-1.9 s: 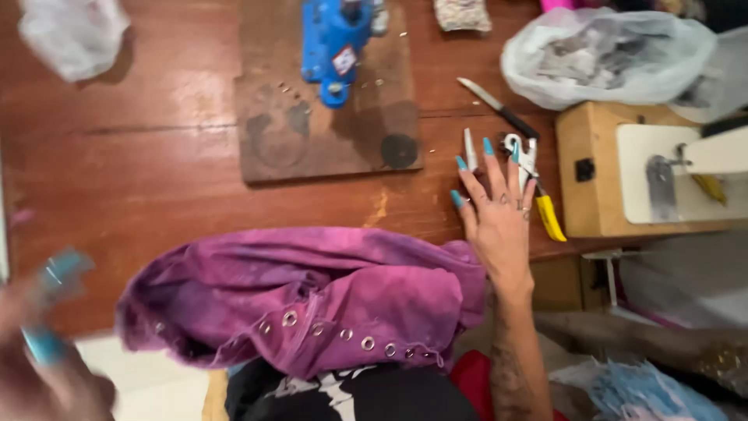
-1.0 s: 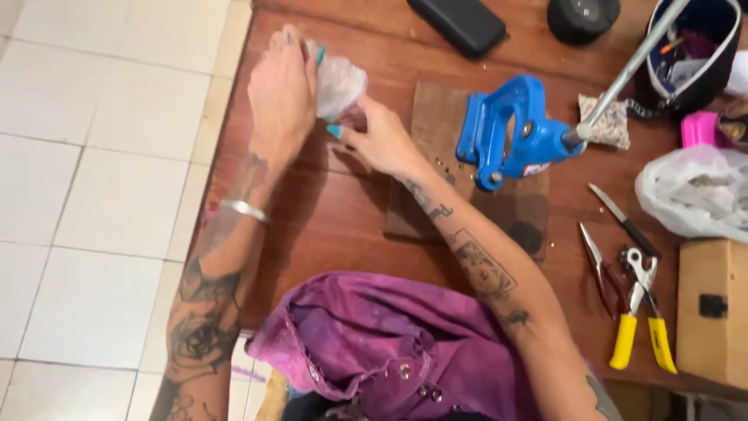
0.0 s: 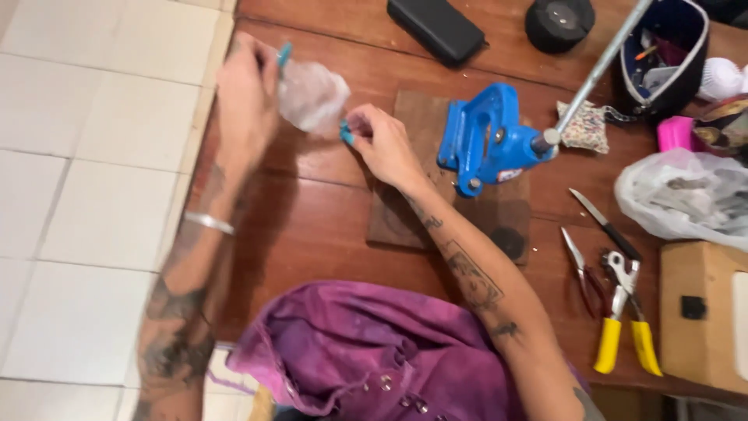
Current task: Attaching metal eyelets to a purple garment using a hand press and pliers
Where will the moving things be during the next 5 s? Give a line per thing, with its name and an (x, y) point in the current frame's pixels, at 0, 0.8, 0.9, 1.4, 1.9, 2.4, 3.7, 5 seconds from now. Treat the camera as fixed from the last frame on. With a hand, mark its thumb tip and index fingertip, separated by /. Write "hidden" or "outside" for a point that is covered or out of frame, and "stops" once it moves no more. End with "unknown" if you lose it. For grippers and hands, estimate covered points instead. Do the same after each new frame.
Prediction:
small clear plastic bag: (312, 97) (304, 97) (305, 99) (296, 98) (276, 99) (302, 101) (270, 75) (270, 75)
purple garment with eyelets: (374, 353) (374, 353) (374, 353) (374, 353) (374, 353) (374, 353) (374, 353) (399, 365)
left hand: (270, 54)/(269, 63) (272, 47)/(264, 65) (273, 50)/(262, 66) (263, 40)/(251, 67) (259, 87)/(229, 62) (263, 102)/(277, 70) (226, 146)/(226, 98) (305, 366)/(302, 379)
right hand: (348, 136)/(348, 126) (349, 131)/(351, 121) (351, 131)/(351, 121) (350, 131)/(347, 121) (332, 124)/(310, 117) (327, 124)/(324, 129) (289, 183)/(296, 121) (632, 404)/(622, 391)

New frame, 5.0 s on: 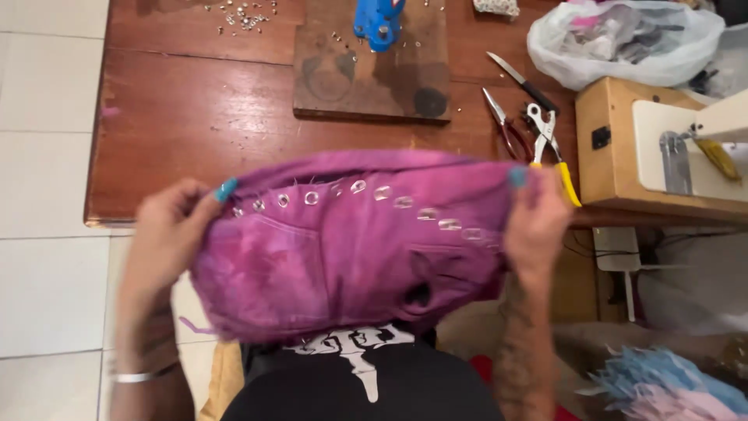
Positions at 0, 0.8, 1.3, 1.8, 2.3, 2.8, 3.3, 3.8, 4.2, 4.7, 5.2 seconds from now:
purple garment with eyelets: (351, 246) (371, 258) stops
red-handled needle-nose pliers: (504, 123) (506, 116) (584, 162) (533, 173) (418, 142) (408, 122) (409, 118) (412, 123) (416, 123) (417, 130) (446, 148)
small metal eyelet post: hidden hidden hidden hidden (337, 74) (334, 70) (340, 78) (344, 82) (349, 85) (354, 91) (381, 138)
left hand: (226, 195)/(227, 210) (460, 116)/(459, 99) (475, 111)/(472, 109) (457, 64)/(459, 69) (335, 76)/(335, 89) (327, 59)/(333, 90) (330, 55)/(343, 88) (335, 59)/(348, 88) (339, 64)/(349, 91) (344, 66)/(343, 98) (317, 114)/(314, 109)
right hand: (520, 173)/(520, 179) (490, 118)/(532, 108) (573, 144)/(577, 149) (533, 150)/(512, 158) (414, 138)/(419, 131) (414, 119)/(425, 105) (418, 103)/(431, 99) (420, 111)/(434, 106) (420, 111)/(438, 106) (422, 122)/(440, 112) (451, 123)/(471, 130)

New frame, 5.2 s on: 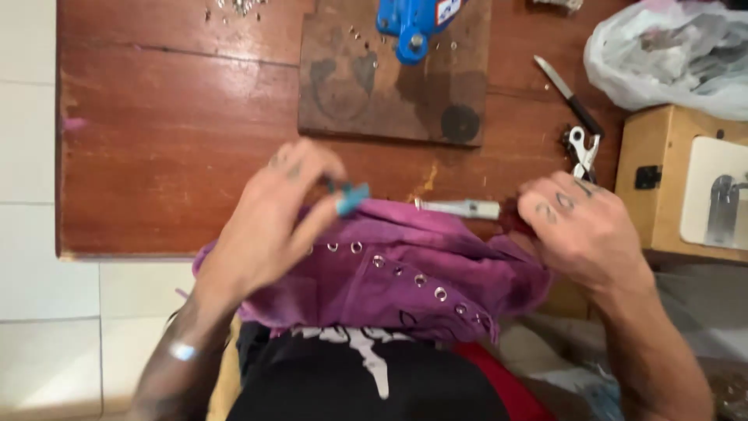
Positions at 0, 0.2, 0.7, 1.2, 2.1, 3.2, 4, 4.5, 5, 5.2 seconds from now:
purple garment with eyelets: (374, 271) (374, 271) (373, 270) (378, 273) (382, 273) (379, 277) (375, 242) (375, 257) (365, 256) (363, 261)
red-handled needle-nose pliers: (491, 210) (482, 260) (423, 234) (344, 232) (354, 240) (370, 226) (476, 169) hidden hidden hidden
small metal eyelet post: (417, 203) (405, 267) (360, 254) (347, 262) (322, 278) (332, 270) hidden hidden hidden hidden
left hand: (346, 199)/(342, 187) (344, 280)/(333, 282) (339, 277)/(319, 257) (329, 280)/(311, 282) (332, 277)/(319, 276) (334, 288)/(331, 281) (315, 180)/(308, 192) (283, 223)/(277, 237) (268, 234)/(274, 212) (262, 229)/(257, 241)
right hand: (510, 207)/(531, 213) (481, 257)/(521, 252) (434, 220)/(444, 222) (336, 230)/(347, 209) (346, 231)/(363, 217) (370, 222)/(388, 204) (493, 191)/(507, 177) (325, 102)/(333, 91) (255, 9)/(265, 6) (244, 14)/(258, 7)

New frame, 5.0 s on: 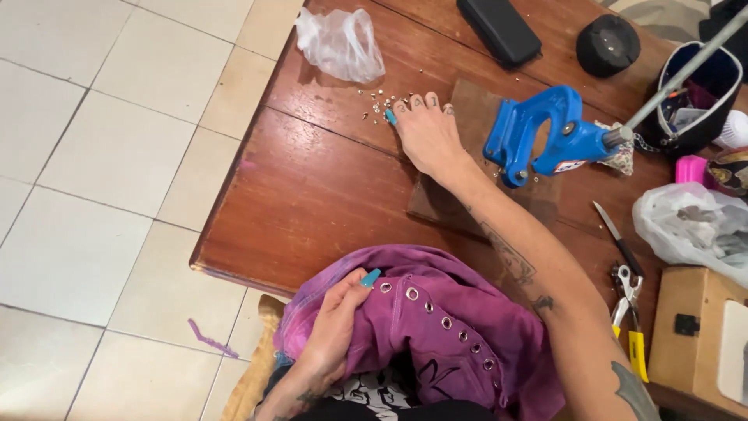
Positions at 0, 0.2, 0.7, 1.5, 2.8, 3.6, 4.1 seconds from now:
purple garment with eyelets: (415, 330) (418, 334) (451, 328) (494, 359) (539, 414) (505, 324) (490, 257)
left hand: (369, 288)/(372, 270) (373, 283)/(372, 293) (492, 295)/(479, 327) (560, 337)/(547, 350) (563, 409)/(543, 387) (517, 207)/(490, 215) (494, 143)/(474, 149)
right hand: (401, 119)/(406, 118) (398, 122)/(408, 120) (514, 309)/(505, 335) (562, 331)/(546, 352) (609, 375)/(582, 367) (591, 243)/(585, 245) (559, 175)/(550, 189)

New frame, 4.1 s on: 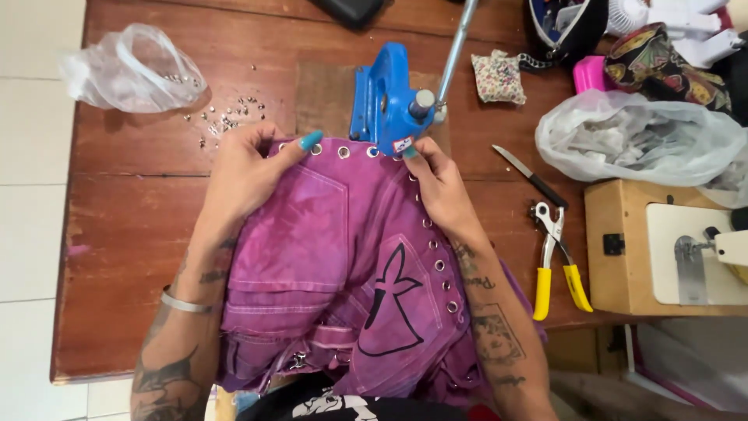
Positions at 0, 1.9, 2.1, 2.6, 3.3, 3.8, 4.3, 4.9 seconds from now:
purple garment with eyelets: (356, 269) (364, 273) (367, 277) (368, 276) (362, 276) (363, 279) (355, 287) (384, 306)
blue hand press with metal lever: (393, 103) (389, 111) (366, 123) (350, 135) (365, 121) (388, 114) stops
left hand: (314, 143)/(295, 158) (388, 172)/(391, 153) (376, 177)/(378, 160) (376, 174)/(379, 157) (375, 175)/(380, 157) (356, 175)/(339, 152) (362, 230)/(354, 230) (385, 385)/(363, 366)
right hand: (407, 151)/(407, 168) (527, 280)/(502, 368) (562, 190)/(585, 252) outside/(476, 353) outside/(456, 376) (466, 105)/(467, 80) (409, 212)/(410, 202) (461, 335)/(453, 332)

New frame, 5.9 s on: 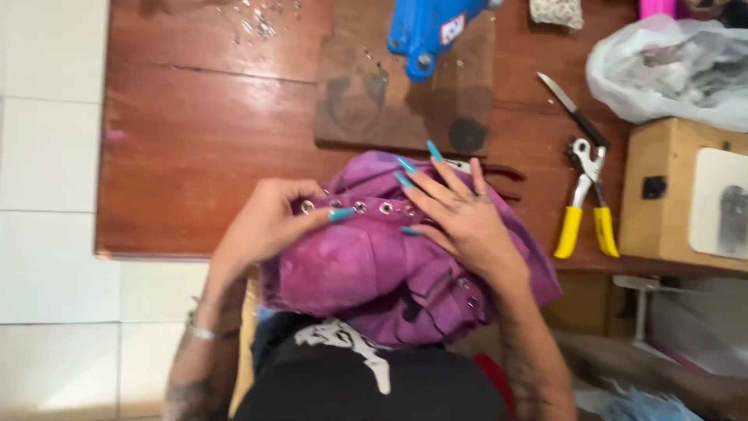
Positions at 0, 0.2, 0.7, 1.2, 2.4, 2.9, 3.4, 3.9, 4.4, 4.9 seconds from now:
red-handled needle-nose pliers: (482, 172) (482, 172) (482, 172) (515, 199) (610, 235) (453, 233) (381, 224) (448, 221) (412, 166) (387, 180)
small metal eyelet post: hidden hidden hidden hidden hidden (302, 148) (313, 182) (382, 189) (364, 191) (362, 207)
left hand: (335, 219)/(330, 210) (307, 215)/(304, 198) (385, 117)/(365, 107) outside outside (295, 150)/(305, 145) (317, 187)/(322, 176) (350, 193)/(360, 174) (361, 241)/(335, 207) (349, 228)/(335, 217)
right hand: (408, 222)/(399, 188) (451, 185)/(450, 166) (526, 175)/(544, 161) (500, 209)/(513, 199) (600, 248)/(585, 227) (447, 252)/(473, 240) (379, 249)/(404, 238) (443, 240)/(475, 236) (420, 173)/(453, 157) (395, 179)/(431, 158)

